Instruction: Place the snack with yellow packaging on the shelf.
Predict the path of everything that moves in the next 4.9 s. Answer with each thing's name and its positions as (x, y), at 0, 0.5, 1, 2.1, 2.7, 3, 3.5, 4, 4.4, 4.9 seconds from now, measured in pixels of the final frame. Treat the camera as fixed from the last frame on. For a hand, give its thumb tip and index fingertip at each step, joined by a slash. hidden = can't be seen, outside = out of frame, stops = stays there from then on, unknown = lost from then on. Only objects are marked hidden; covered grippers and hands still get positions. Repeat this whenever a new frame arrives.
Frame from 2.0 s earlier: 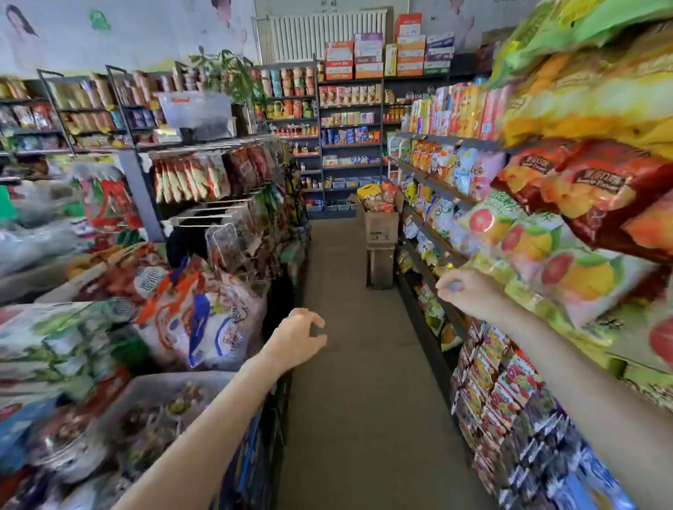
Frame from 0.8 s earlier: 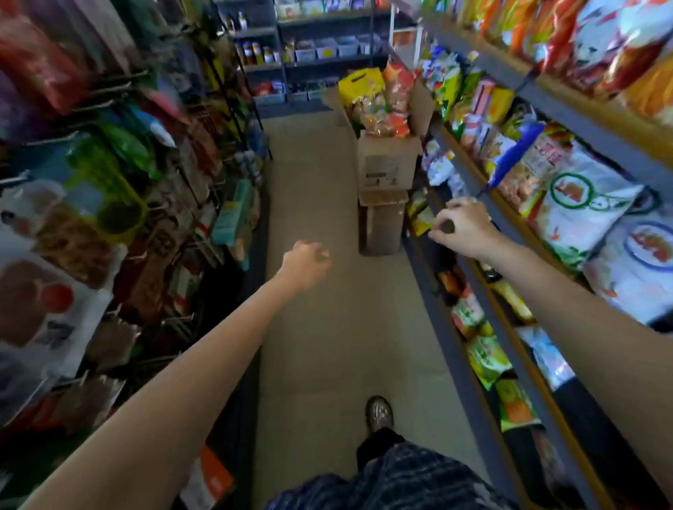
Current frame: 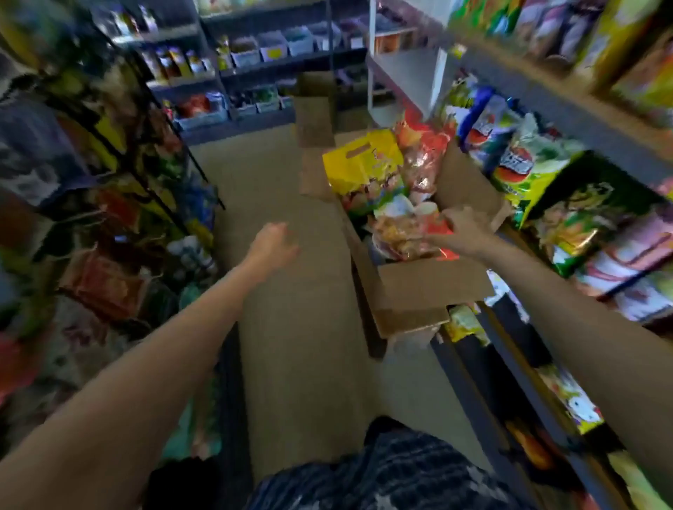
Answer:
yellow and green snack bag: (364, 170) (364, 170) (349, 171) (342, 18) (312, 18) (333, 48) (347, 76) (373, 99) (388, 102) (398, 92)
left hand: (296, 242)/(288, 229) (309, 137)/(307, 124) (317, 122)/(327, 114) (325, 6)/(318, 7) (299, 4)/(302, 4) (318, 47)/(323, 48) (336, 71)/(343, 67) (365, 96)/(370, 81) (380, 111)/(388, 104) (390, 104)/(397, 101)
right hand: (418, 233)/(432, 234) (357, 149)/(357, 113) (358, 137)/(362, 140) (338, 40)/(375, 31) (320, 25)/(326, 25) (337, 47)/(339, 49) (350, 79)/(350, 78) (381, 108)/(380, 104) (395, 101)/(401, 100) (400, 109)/(405, 93)

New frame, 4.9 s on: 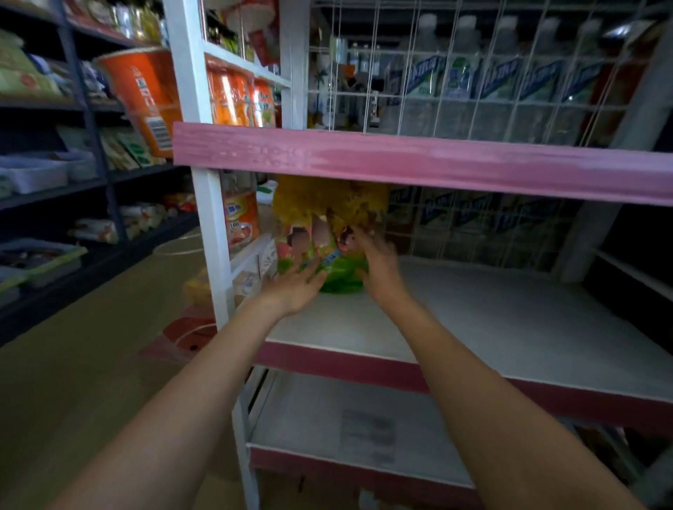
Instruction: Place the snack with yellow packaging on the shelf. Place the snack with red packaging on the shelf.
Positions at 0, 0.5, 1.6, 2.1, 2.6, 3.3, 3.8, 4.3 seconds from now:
red bag of pink jellies: hidden hidden hidden hidden outside (418, 287) (444, 261) (440, 252)
right hand: (359, 270)/(351, 228) (352, 274)/(345, 256) unknown

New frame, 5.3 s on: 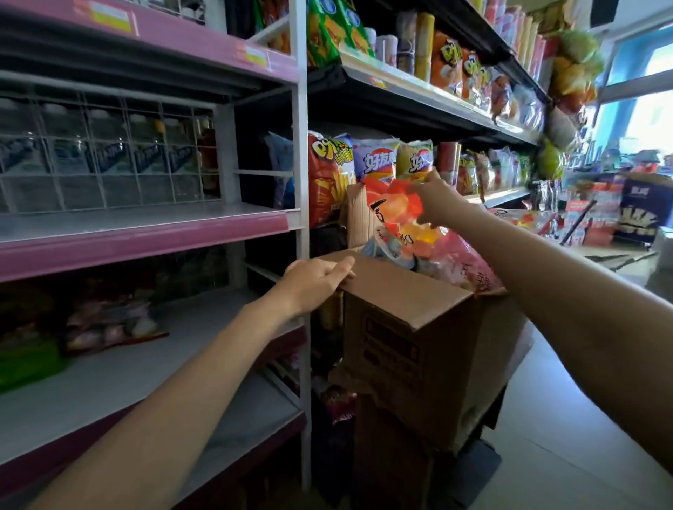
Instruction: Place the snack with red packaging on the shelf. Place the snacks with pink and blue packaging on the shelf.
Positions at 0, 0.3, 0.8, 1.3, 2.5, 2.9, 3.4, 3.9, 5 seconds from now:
red and orange jelly bag: (403, 219) (394, 190) (143, 350) (109, 323) (101, 325) stops
pink and blue snack bag: (463, 263) (463, 263) (463, 263) (463, 263) (463, 263) (477, 263) (382, 204) (104, 362) (206, 304)
left hand: (351, 256)/(357, 280) (322, 243)/(326, 220) (144, 384)/(92, 330) (107, 367)/(100, 338) (392, 244)/(382, 274) (377, 263)/(372, 267) (361, 188)/(342, 172) (59, 375)/(69, 333) (133, 361)/(149, 339)
right hand: (424, 219)/(400, 193) (417, 161)/(404, 165) (201, 294)/(180, 294) (158, 354)/(141, 342) (431, 231)/(434, 181) (459, 246)/(453, 244) (366, 134)/(376, 135) (140, 385)/(176, 335) (213, 333)/(221, 297)

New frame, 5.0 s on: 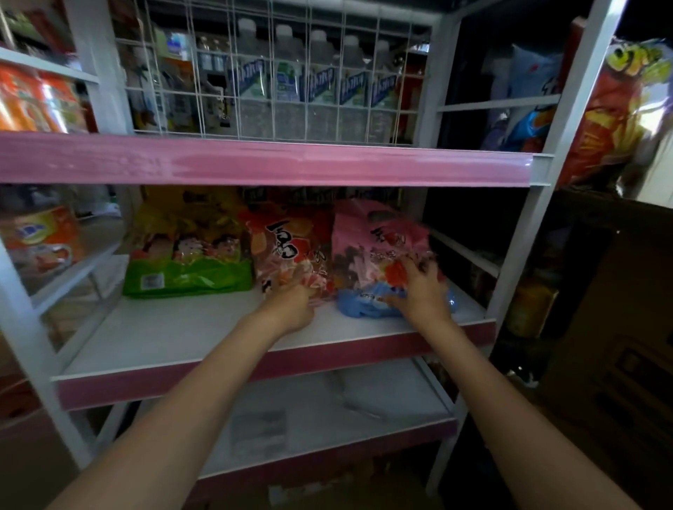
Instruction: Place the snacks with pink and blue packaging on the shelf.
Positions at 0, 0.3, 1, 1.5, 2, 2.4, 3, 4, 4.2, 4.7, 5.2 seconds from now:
pink and blue snack bag: (387, 261) (379, 249) (405, 236) (371, 229) hidden hidden hidden hidden hidden (373, 232) (373, 232)
red and orange jelly bag: hidden hidden hidden hidden outside outside outside outside (424, 159) (292, 270) (295, 271)
left hand: (309, 301)/(324, 282) (299, 306)/(314, 288) (305, 304)/(314, 282) (304, 307)/(309, 295) (418, 221)/(435, 192) outside outside outside (426, 177)/(336, 99) (278, 283)/(263, 233) (292, 315)/(289, 250)
right hand: (385, 295)/(400, 257) (396, 248)/(394, 236) (438, 239)/(440, 232) (378, 266)/(393, 225) (536, 236)/(583, 97) outside outside outside (447, 154)/(481, 98) (304, 273)/(327, 243) (319, 310)/(340, 271)

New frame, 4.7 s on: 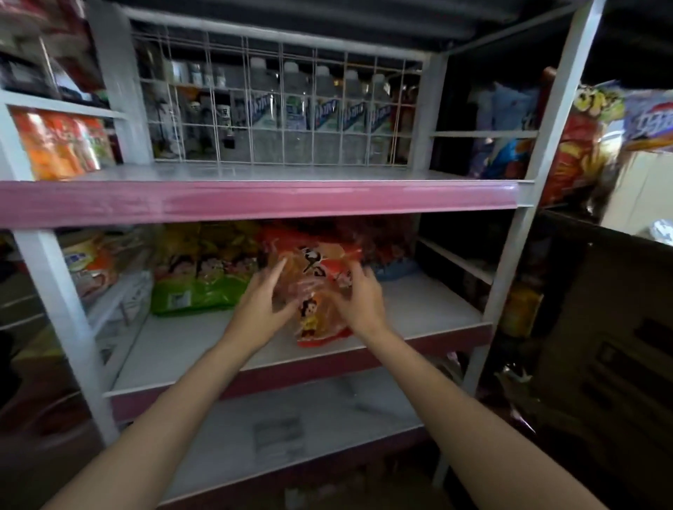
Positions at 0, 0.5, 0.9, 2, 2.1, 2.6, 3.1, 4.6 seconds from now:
red and orange jelly bag: outside outside outside outside outside outside (443, 236) (334, 291)
left hand: (304, 299)/(287, 254) (312, 326)/(307, 267) (465, 224)/(460, 191) outside outside outside (457, 255)/(391, 170) (323, 305)/(323, 273)
right hand: (325, 288)/(343, 261) (336, 321)/(351, 284) (619, 262)/(652, 162) outside outside outside (475, 306)/(514, 209) (377, 310)/(387, 277)

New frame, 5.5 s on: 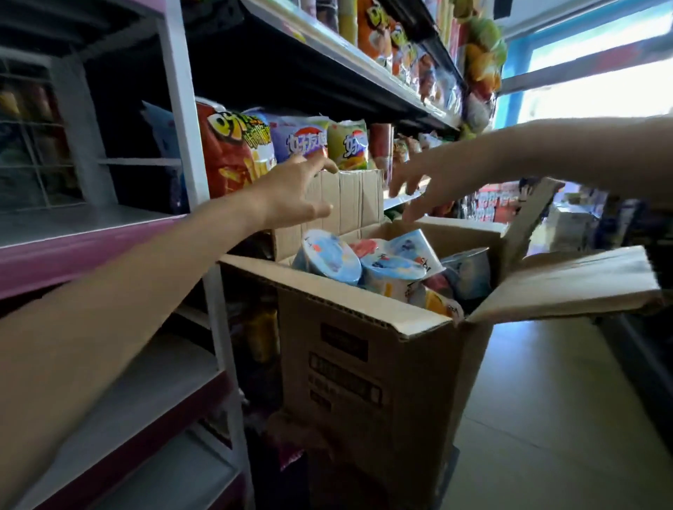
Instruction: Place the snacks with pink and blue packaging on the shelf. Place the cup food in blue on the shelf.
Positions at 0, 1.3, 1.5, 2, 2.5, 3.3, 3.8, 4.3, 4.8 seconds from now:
blue jelly cup: (329, 259) outside outside outside outside outside outside outside hidden
blue jelly cup: (392, 276) outside outside outside outside outside outside hidden hidden
blue jelly cup: (415, 251) (415, 251) (415, 251) (415, 251) (415, 251) (415, 251) (415, 251) (406, 253) (406, 288)
left hand: (333, 205)/(338, 164) outside outside outside outside outside outside (279, 129)/(288, 136) (354, 265)/(344, 253)
right hand: (396, 214)/(386, 193) outside outside outside outside outside outside (414, 211)/(393, 192) (427, 270)/(402, 239)

